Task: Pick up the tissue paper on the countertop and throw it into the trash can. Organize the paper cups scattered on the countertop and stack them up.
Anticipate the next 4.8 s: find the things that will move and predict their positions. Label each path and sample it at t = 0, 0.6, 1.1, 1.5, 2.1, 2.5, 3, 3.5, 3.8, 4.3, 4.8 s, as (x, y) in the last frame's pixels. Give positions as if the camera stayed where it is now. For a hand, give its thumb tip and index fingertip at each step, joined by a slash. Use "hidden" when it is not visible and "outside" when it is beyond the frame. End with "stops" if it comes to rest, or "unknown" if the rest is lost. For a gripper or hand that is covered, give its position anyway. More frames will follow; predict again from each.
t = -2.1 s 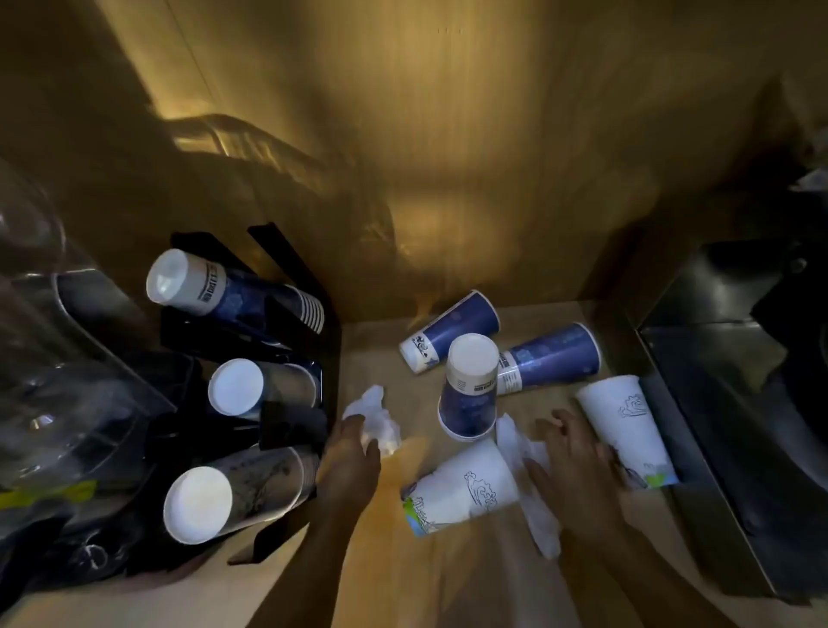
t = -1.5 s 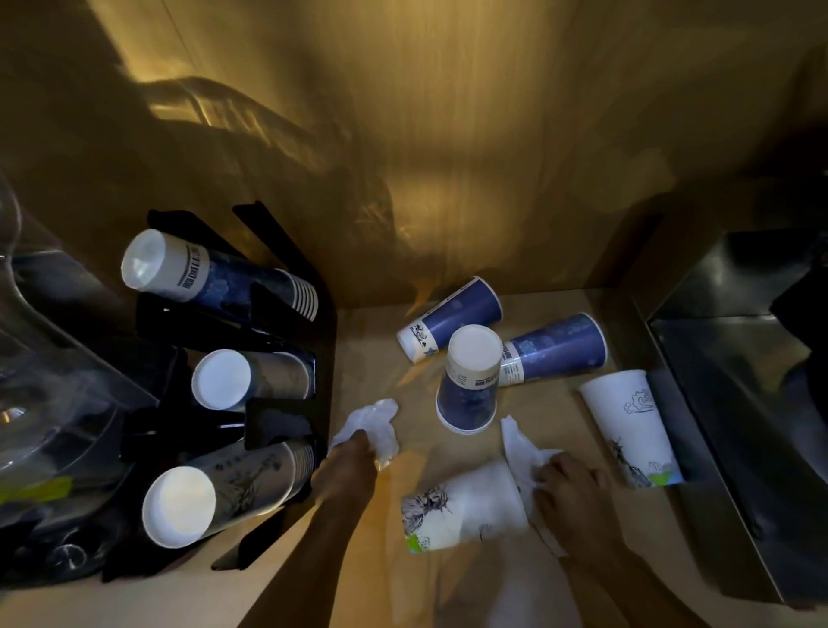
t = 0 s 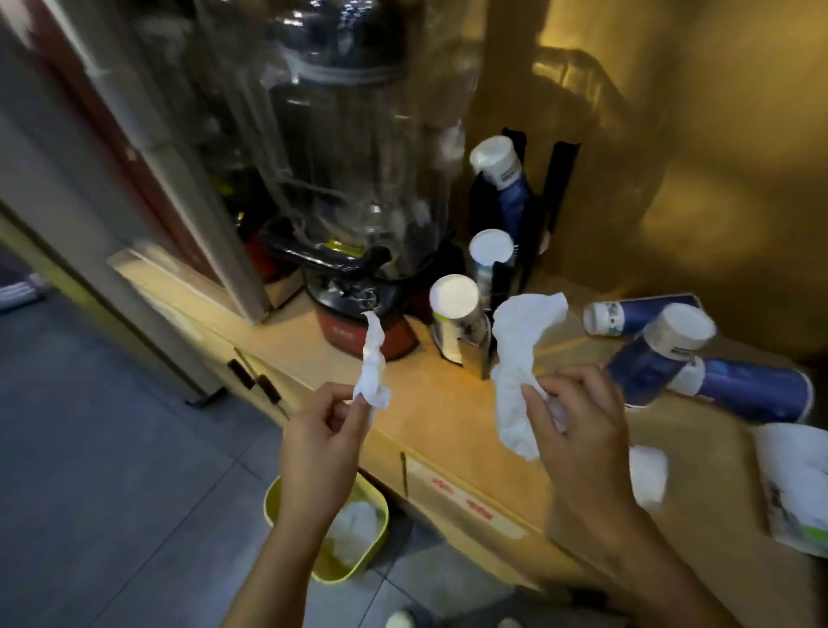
small crumpled white tissue: (373, 364) (261, 474) (304, 505) (314, 497) (314, 497) (314, 497) hidden hidden hidden hidden hidden
large white tissue: (520, 363) (304, 458) (338, 503) (340, 525) (340, 525) (340, 525) hidden hidden hidden hidden hidden
white printed paper cup: (647, 477) (647, 477) (647, 477) (647, 477) (647, 477) (647, 477) (647, 477) (647, 477) (647, 477) (620, 442) (624, 419)
white printed paper cup: (796, 486) (796, 486) (796, 486) (796, 486) (796, 486) (796, 486) (796, 486) (796, 486) (796, 486) (789, 462) (775, 457)
left hand: (367, 390)/(373, 401) (257, 490)/(263, 499) (299, 524)/(302, 526) (328, 545)/(319, 533) (259, 459)/(249, 448) (298, 384)/(290, 364) (538, 403)/(525, 375) (635, 363)/(621, 346) (642, 385)/(626, 360) (598, 456)/(593, 396) (585, 449)/(582, 386)
right hand: (531, 382)/(532, 384) (330, 456)/(338, 461) (349, 494)/(353, 502) (362, 530)/(365, 515) (271, 449)/(279, 422) (309, 385)/(322, 351) (547, 379)/(562, 349) (722, 376)/(723, 364) (713, 409)/(719, 405) (774, 500)/(815, 480) (747, 488)/(816, 453)

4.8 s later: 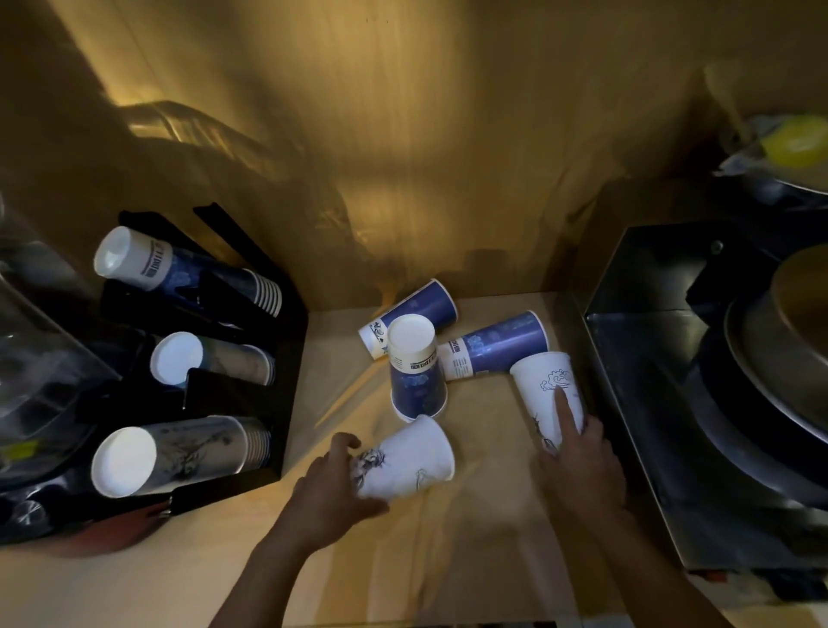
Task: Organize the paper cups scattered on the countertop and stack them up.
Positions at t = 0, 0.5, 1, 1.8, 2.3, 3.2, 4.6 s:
white printed paper cup: (404, 461) (442, 445) (452, 444) (477, 467) hidden hidden hidden
white printed paper cup: (549, 398) (546, 400) (563, 402) (490, 421) (497, 431) (530, 412) (530, 412)
blue paper cup: (414, 312) (414, 312) (414, 312) (414, 312) (414, 312) (414, 312) (360, 342)
blue paper cup: (494, 347) (494, 347) (494, 347) (494, 347) (494, 347) (487, 346) (486, 324)
left hand: (389, 509)/(364, 441) (456, 469)/(430, 409) (477, 462)/(448, 410) (486, 476)/(462, 431) (498, 419)/(491, 396) (455, 260)/(451, 246) (375, 308)/(346, 280)
right hand: (539, 444)/(564, 386) (535, 443)/(564, 385) (557, 397)/(605, 367) (476, 417)/(496, 368) (484, 442)/(499, 388) (500, 322)/(503, 297) (483, 350)/(469, 283)

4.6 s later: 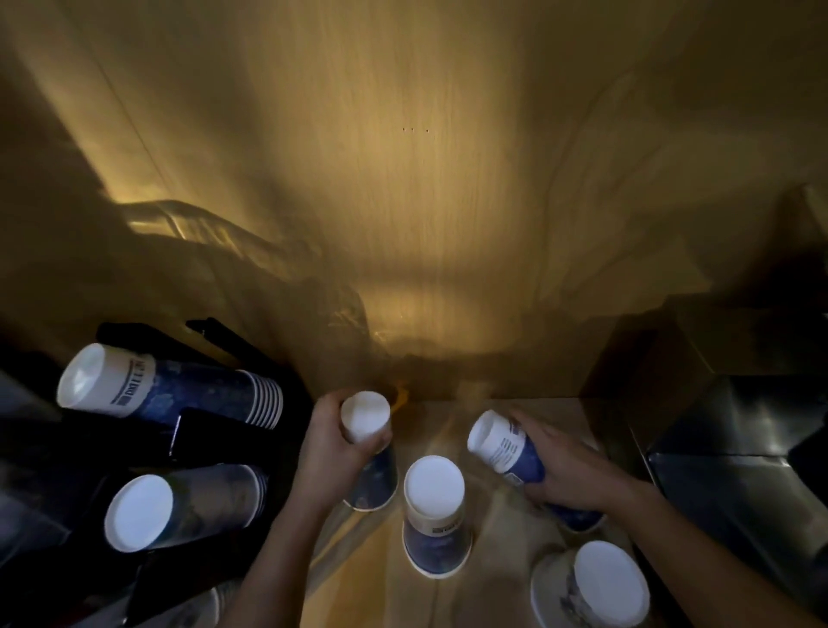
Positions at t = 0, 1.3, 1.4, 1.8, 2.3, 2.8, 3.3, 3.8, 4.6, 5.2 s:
blue paper cup: (524, 461) (360, 447) (357, 447) (366, 450) (368, 468) stops
short stack of blue paper cups: (436, 515) (436, 515) (436, 515) (436, 515) (436, 515) (418, 560) (406, 547) outside outside outside
white paper cup with blue band: hidden hidden hidden hidden hidden hidden hidden (395, 588) (480, 569) (467, 555)
left hand: (390, 430)/(357, 393) (334, 435)/(323, 414) (345, 414)/(333, 392) (363, 416)/(365, 395) (358, 475)/(365, 502) (419, 544)/(450, 545) outside/(385, 508) outside/(339, 525) outside/(366, 597) outside/(318, 609)
right hand: (519, 489)/(502, 400) (394, 442)/(368, 402) (387, 440)/(365, 405) (399, 437)/(370, 405) (424, 438)/(447, 447) (398, 538)/(417, 485) outside/(436, 461) outside/(413, 549) (551, 473)/(560, 534) (511, 597)/(536, 466)

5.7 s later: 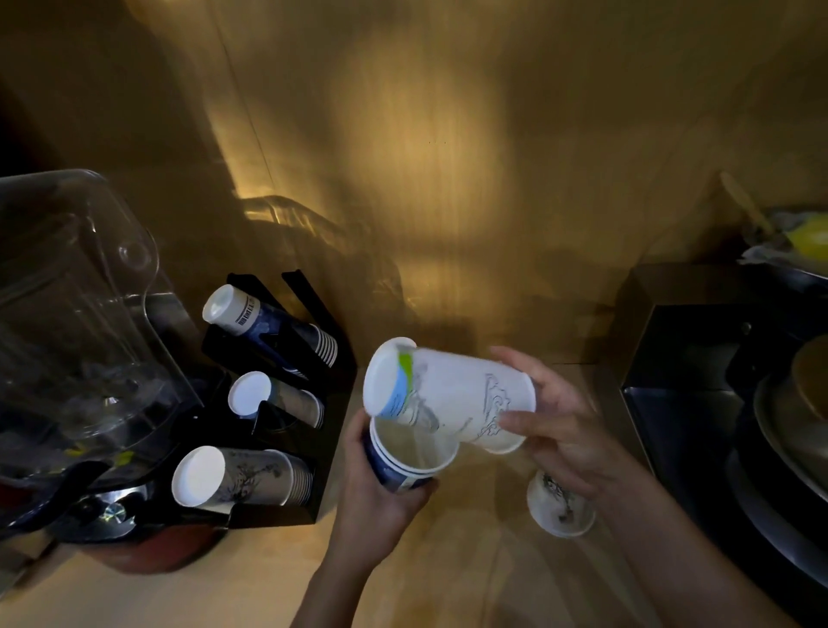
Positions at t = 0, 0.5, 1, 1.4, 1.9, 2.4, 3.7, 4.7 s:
short stack of blue paper cups: (406, 457) (434, 483) (434, 460) (453, 474) (440, 498) (439, 476) (438, 528) (361, 398)
white paper cup with blue band: (450, 395) (449, 428) (594, 402) (565, 479) (573, 456) stops
left hand: (441, 487)/(390, 407) (455, 493)/(425, 415) (464, 508)/(415, 418) (480, 513)/(436, 428) (474, 524)/(428, 437) (474, 495)/(426, 416) (469, 511)/(420, 434) (365, 436)/(338, 373)
right hand: (497, 427)/(485, 355) (482, 454)/(458, 375) (563, 444)/(606, 389) (569, 520)/(581, 504) (499, 464)/(491, 461) (450, 437)/(446, 452) (454, 443)/(451, 451) (364, 443)/(368, 348)

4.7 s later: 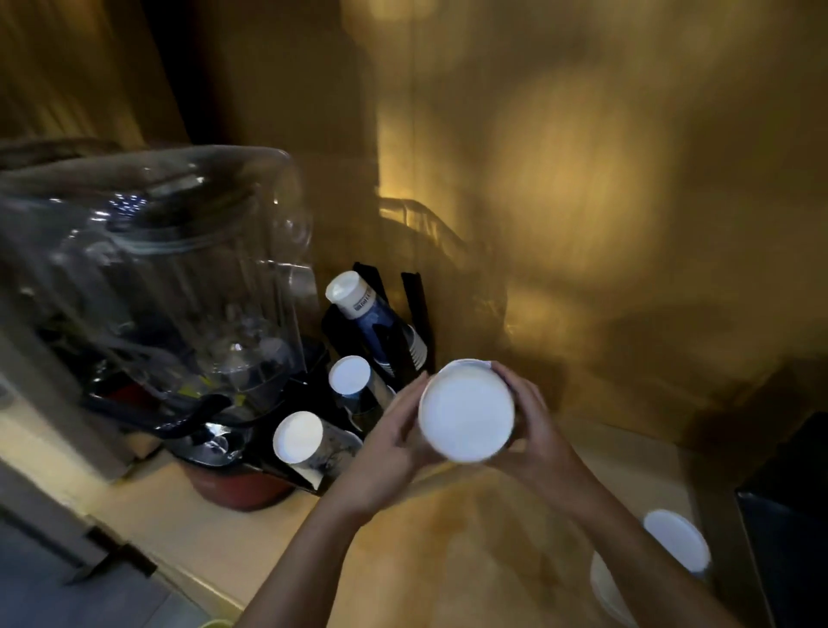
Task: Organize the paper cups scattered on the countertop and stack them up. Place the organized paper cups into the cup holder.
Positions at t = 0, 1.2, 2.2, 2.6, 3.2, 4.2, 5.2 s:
blue paper cup: (480, 409) (480, 409) (480, 409) (480, 409) (480, 409) (484, 406) (500, 326)
short stack of blue paper cups: (467, 412) (390, 230) (369, 285) (372, 306) stops
left hand: (470, 451)/(453, 382) (314, 235)/(351, 265) (335, 260)/(366, 281) (340, 266)/(361, 284) (360, 282)/(364, 289) (470, 360)/(479, 370) (481, 303)/(489, 297)
right hand: (461, 456)/(483, 366) (356, 282)/(369, 248) (363, 324)/(384, 292) (364, 327)/(389, 288) (361, 316)/(375, 287) (492, 366)/(517, 371) (483, 344)/(514, 297)

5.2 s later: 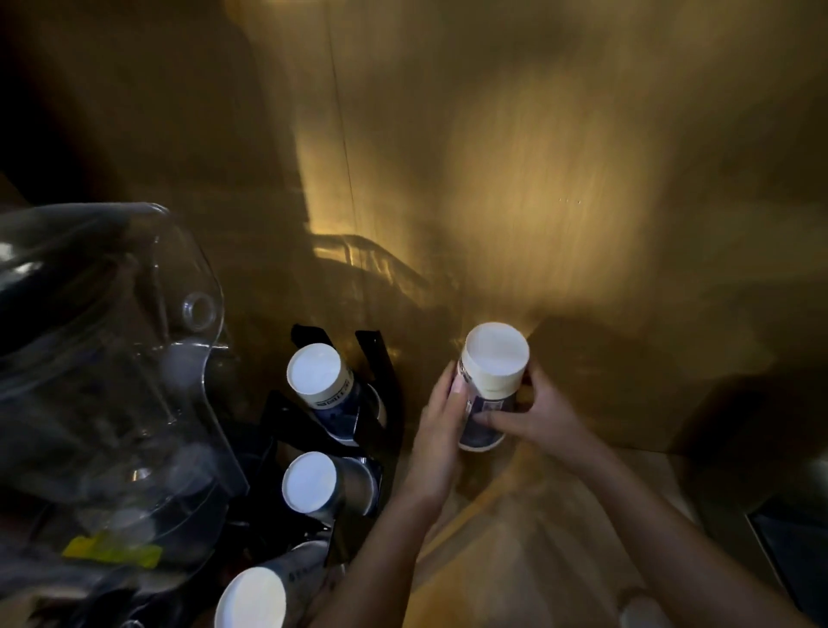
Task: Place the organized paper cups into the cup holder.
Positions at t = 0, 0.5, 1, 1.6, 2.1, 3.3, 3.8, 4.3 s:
blue paper cup: (489, 386) (328, 293) (306, 355) (319, 380) (328, 397) (328, 397) (328, 397) hidden
white paper cup with blue band: (642, 611) (642, 611) (642, 611) (642, 611) (642, 611) outside outside outside
left hand: (470, 376)/(472, 355) (208, 289)/(306, 257) (265, 338)/(287, 327) (302, 375)/(304, 356) (513, 433)/(492, 394) outside (509, 540)/(491, 500) (198, 464)/(262, 434)
right hand: (473, 414)/(500, 349) (336, 339)/(356, 251) (296, 388)/(315, 298) (313, 385)/(322, 328) (537, 451)/(545, 405) outside/(664, 615) (488, 564)/(535, 477) (230, 532)/(286, 390)

